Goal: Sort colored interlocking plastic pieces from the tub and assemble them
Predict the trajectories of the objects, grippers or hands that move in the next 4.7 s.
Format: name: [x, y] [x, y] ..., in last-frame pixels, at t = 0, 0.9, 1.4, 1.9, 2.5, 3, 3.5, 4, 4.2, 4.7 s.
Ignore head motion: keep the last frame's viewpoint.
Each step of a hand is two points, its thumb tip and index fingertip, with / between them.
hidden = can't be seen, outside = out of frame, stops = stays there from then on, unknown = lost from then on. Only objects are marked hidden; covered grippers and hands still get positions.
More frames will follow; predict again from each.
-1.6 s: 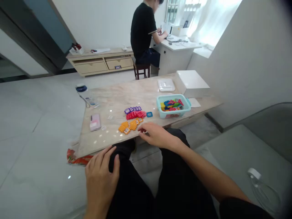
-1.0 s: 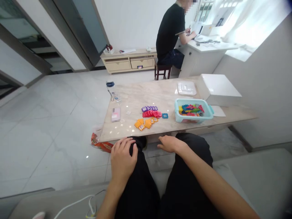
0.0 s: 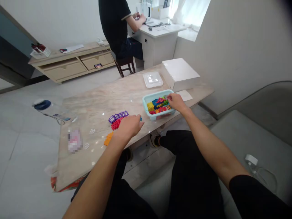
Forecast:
stack of yellow interlocking pieces: [151, 107] hidden hidden hidden [151, 108] [151, 107] [151, 106] [151, 106] [151, 106] [113, 115]
left hand: [143, 123]/[139, 121] [137, 148]/[134, 144] [133, 150]/[130, 146] [132, 149]/[129, 145] [131, 146]/[128, 142] [130, 148]/[127, 144] [130, 149]/[126, 145] [127, 147]/[125, 143] [125, 143]/[124, 138] [103, 115]/[117, 117]
right hand: [169, 99]/[166, 99] [153, 108]/[152, 107] [150, 109]/[151, 108] [153, 111]/[152, 109] [152, 111]/[151, 108] [152, 112]/[152, 110] unknown

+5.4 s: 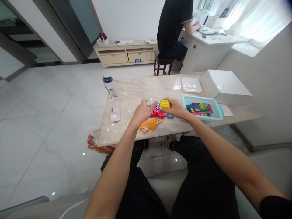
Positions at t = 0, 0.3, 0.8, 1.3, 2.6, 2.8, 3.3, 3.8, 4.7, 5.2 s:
stack of yellow interlocking pieces: [165, 105] [158, 100] [148, 100] [149, 100] [153, 100] stops
right hand: [159, 110]/[161, 103] [157, 106]/[156, 99] [148, 103]/[147, 98] [147, 103]/[147, 98] [209, 107]/[204, 105] [206, 107]/[202, 104] [212, 104]/[208, 103] [205, 109]/[202, 103] [201, 110]/[198, 109] [201, 111]/[199, 108]

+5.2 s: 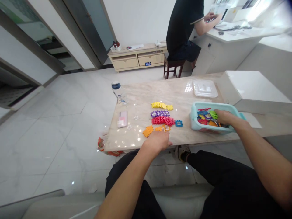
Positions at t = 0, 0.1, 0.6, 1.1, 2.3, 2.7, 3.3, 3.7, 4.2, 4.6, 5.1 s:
stack of green interlocking pieces: [214, 114] [212, 114] [213, 114] [222, 110] [160, 115] [161, 118] [161, 117] [160, 118] [164, 118] [165, 120] [169, 122]
left hand: [171, 144]/[167, 139] [171, 144]/[167, 138] [170, 143]/[166, 138] [179, 143]/[176, 137] [166, 112]/[167, 111] [171, 117]/[169, 114] [171, 117]/[170, 114] [170, 118]/[168, 115] [170, 116]/[171, 114] [173, 116]/[174, 115] [177, 121]/[176, 119]
right hand: [216, 119]/[213, 115] [216, 120]/[213, 115] [217, 120]/[213, 116] [218, 115]/[225, 110] [158, 125]/[156, 111] [158, 129]/[158, 105] [158, 124]/[158, 109] [157, 128]/[156, 109] [159, 124]/[160, 111] [161, 126]/[159, 114] [162, 129]/[163, 114]

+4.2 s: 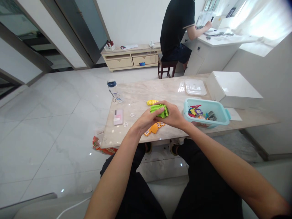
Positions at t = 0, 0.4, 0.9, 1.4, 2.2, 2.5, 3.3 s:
stack of green interlocking pieces: [160, 111] [161, 112] [165, 115] [163, 121] [132, 104] [127, 105] [132, 106]
left hand: [165, 109]/[165, 108] [168, 109]/[169, 109] [170, 112]/[170, 111] [174, 117]/[173, 115] [99, 102]/[100, 104] [96, 106]/[95, 108] [107, 104]/[105, 106]
right hand: [155, 117]/[156, 106] [157, 119]/[155, 108] [158, 121]/[159, 108] [157, 126]/[159, 112] [142, 110]/[142, 104] [136, 112]/[135, 107] [139, 112]/[139, 105]

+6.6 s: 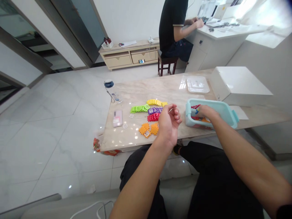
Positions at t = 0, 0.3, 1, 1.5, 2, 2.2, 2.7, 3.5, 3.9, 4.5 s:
stack of blue pieces with a few yellow and purple ones: [195, 111] [196, 111] [194, 113] [195, 114] [197, 112] [199, 112] [220, 102] [169, 122] [175, 119] [176, 112]
left hand: [174, 105]/[174, 107] [175, 106]/[175, 110] [176, 108]/[176, 111] [175, 109]/[176, 111] [178, 109]/[179, 112] [180, 109]/[181, 112] [185, 107]/[185, 111] [169, 106]/[167, 106] [161, 104]/[164, 107] [156, 103]/[160, 108]

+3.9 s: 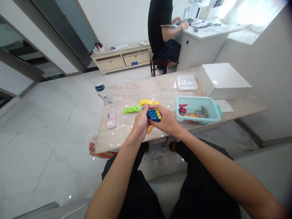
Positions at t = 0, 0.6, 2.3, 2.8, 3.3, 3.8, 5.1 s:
stack of blue pieces with a few yellow and purple ones: [154, 114] [154, 110] [157, 112] [155, 117] [145, 120] [139, 114] [138, 112]
single blue interlocking piece: hidden [145, 109] [133, 123] [133, 123] hidden hidden hidden
right hand: [149, 120]/[147, 109] [150, 112]/[151, 106] [153, 111]/[154, 109] [150, 117]/[150, 115] [142, 114]/[142, 114] [141, 106]/[137, 110] [147, 110]/[144, 108]

